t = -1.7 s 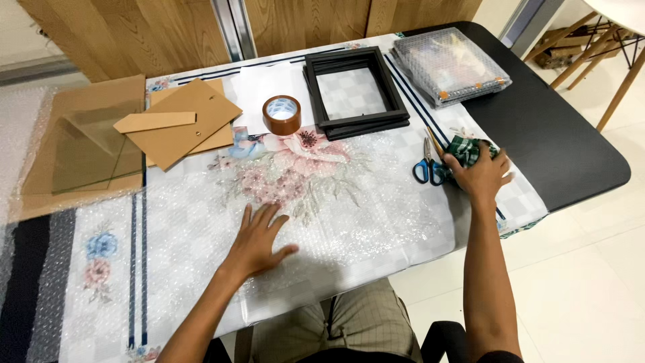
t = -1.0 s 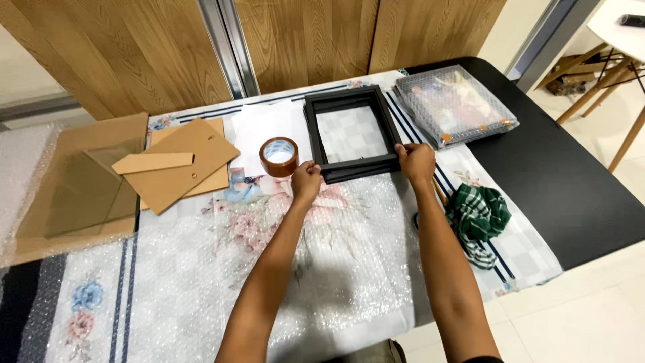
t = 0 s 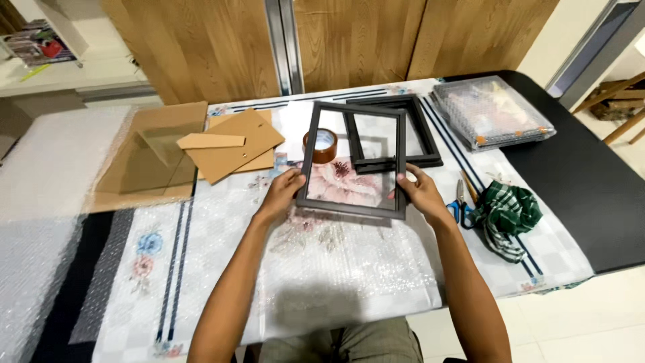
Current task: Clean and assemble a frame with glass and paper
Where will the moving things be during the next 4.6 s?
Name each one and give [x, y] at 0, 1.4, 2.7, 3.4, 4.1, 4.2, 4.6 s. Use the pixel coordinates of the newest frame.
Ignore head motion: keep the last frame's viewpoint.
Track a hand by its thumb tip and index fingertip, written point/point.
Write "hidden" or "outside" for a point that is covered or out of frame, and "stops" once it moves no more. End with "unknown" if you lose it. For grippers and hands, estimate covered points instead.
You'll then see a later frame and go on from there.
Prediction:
black picture frame: [355, 158] [405, 213] [320, 188] [247, 191] [270, 200] [272, 199] [295, 147]
green plaid cloth: [506, 215] [508, 212] [270, 193] [305, 212] [317, 177] [324, 176] [351, 171]
left hand: [304, 176]/[306, 172] [353, 209]/[357, 199] [268, 216]/[267, 203] [207, 220]/[207, 206] [217, 228]/[222, 213] [217, 225]/[221, 210] [251, 234]/[258, 218]
right hand: [399, 178]/[401, 166] [489, 237]/[531, 214] [288, 216]/[260, 192] [317, 250]/[308, 212] [314, 201]/[319, 177] [323, 192]/[327, 179] [343, 185]/[345, 182]

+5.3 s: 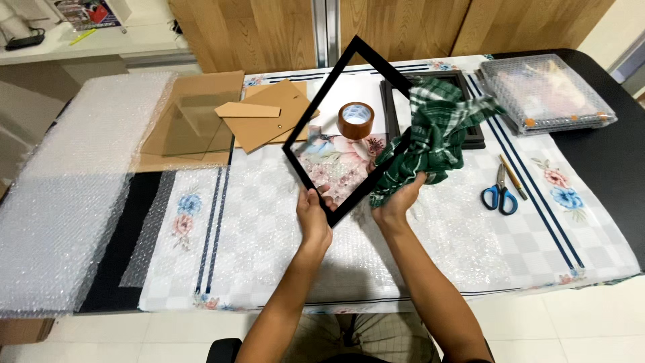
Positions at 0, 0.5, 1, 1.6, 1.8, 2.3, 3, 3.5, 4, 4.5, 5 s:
black picture frame: [353, 131] [351, 157] [352, 140] [321, 128] [341, 123] [345, 139] [370, 204] [330, 226] [315, 224] stops
green plaid cloth: [433, 131] [379, 89] [424, 47] [404, 160] [351, 193] [488, 128] [445, 126] stops
left hand: [311, 189]/[316, 183] [343, 194]/[343, 175] [300, 196]/[311, 183] [289, 190]/[297, 177] [314, 193]/[315, 182] [291, 188]/[302, 177] [297, 180]/[303, 183] [285, 189]/[266, 168] [268, 190]/[265, 180] stops
right hand: [419, 161]/[399, 154] [380, 134]/[400, 125] [432, 91]/[450, 43] [394, 192]/[404, 171] [317, 240]/[335, 208] [484, 146]/[504, 134] [467, 128]/[428, 140] [383, 202]/[385, 191] [366, 204]/[373, 196] stops

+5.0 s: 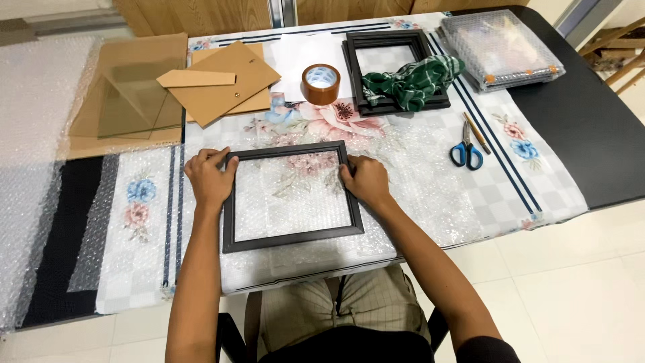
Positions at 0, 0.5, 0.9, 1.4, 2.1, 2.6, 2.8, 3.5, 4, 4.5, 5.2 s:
green plaid cloth: [413, 83] [413, 83] [413, 83] [413, 83] [413, 83] [413, 83] [413, 83] [413, 83] [413, 83] [398, 88] [314, 122]
clear glass pane: [140, 101] [140, 101] [140, 101] [140, 101] [132, 101] [135, 97] [135, 96] [132, 122] [290, 135] [310, 150] [319, 131]
left hand: [235, 160]/[229, 149] [235, 159]/[225, 152] [233, 159]/[225, 153] [225, 152]/[218, 150] [165, 166]/[162, 156] [167, 163]/[165, 155] [166, 163]/[162, 152] [138, 169]/[140, 157] [246, 137]/[244, 113] [306, 149]/[307, 126] [311, 160]/[310, 137]
right hand: [343, 168]/[347, 158] [343, 166]/[347, 158] [343, 167]/[347, 158] [312, 149]/[325, 141] [153, 136]/[154, 143] [155, 132]/[154, 137] [156, 123]/[156, 136] [153, 139]/[162, 148] [333, 145]/[342, 160] [411, 84]/[422, 68] [307, 155]/[308, 126]

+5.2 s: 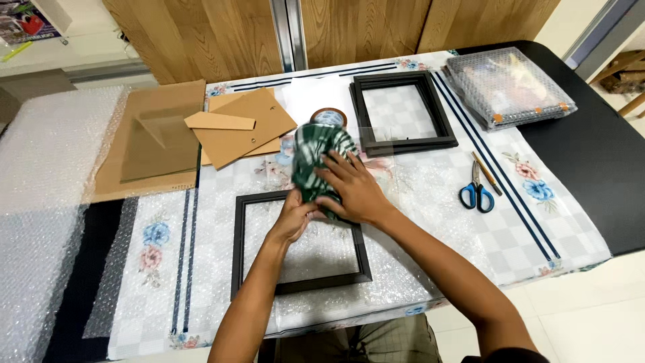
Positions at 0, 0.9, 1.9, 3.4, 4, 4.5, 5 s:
green plaid cloth: [322, 161] [463, 97] [302, 197] [332, 162] [296, 150] [291, 183] [302, 194]
clear glass pane: [328, 171] [327, 151] [326, 191] [336, 169] [323, 180] [316, 185] [316, 187]
left hand: [319, 201]/[318, 178] [314, 193]/[317, 172] [274, 180]/[283, 166] [318, 210]/[316, 178] [291, 193]/[310, 181] [281, 180]/[298, 168] [275, 183]/[292, 177]
right hand: [313, 200]/[315, 172] [474, 103]/[502, 83] [295, 222]/[292, 200] [325, 172]/[333, 137] [281, 181]/[293, 137] [296, 204]/[297, 176] [305, 216]/[303, 188]

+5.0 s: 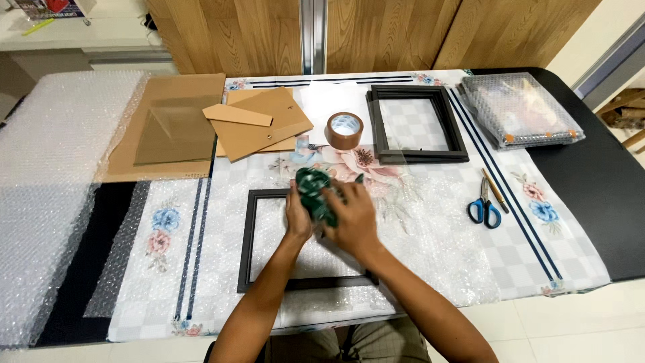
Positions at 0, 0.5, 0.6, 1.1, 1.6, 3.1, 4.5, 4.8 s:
green plaid cloth: [317, 196] [302, 162] [311, 153] [422, 197] [428, 200] stops
clear glass pane: [338, 189] [339, 185] [335, 186] [326, 190] [330, 203] [305, 240] stops
left hand: [294, 182]/[310, 177] [299, 187]/[322, 179] [295, 184]/[320, 175] [281, 173]/[312, 163] [248, 175]/[297, 176] [252, 241]/[249, 232] stops
right hand: [320, 217]/[322, 190] [303, 184]/[305, 156] [319, 178]/[319, 150] [410, 178]/[435, 170] [397, 179]/[383, 172] [341, 234]/[358, 217] [338, 243]/[364, 222] [341, 242]/[363, 221]

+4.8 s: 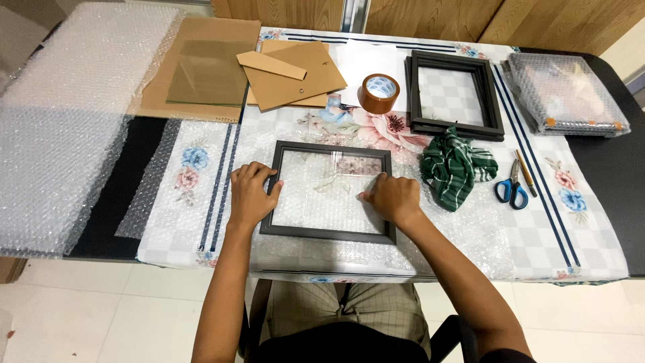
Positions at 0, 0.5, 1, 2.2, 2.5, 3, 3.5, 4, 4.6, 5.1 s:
left hand: [280, 184]/[276, 175] [281, 183]/[277, 171] [286, 181]/[283, 171] [308, 187]/[296, 162] [336, 209]/[348, 188] [329, 212]/[351, 195] [334, 213]/[350, 194] [341, 219]/[350, 200] [344, 216]/[350, 206] [339, 213]/[348, 204]
right hand: [364, 197]/[388, 179] [386, 202]/[383, 180] [406, 172]/[398, 163] [394, 159]/[390, 151] [395, 170]/[393, 152] [382, 190]/[386, 188] [384, 190]/[385, 191] [400, 183]/[392, 186] [387, 196]/[386, 184] [386, 196]/[384, 186]

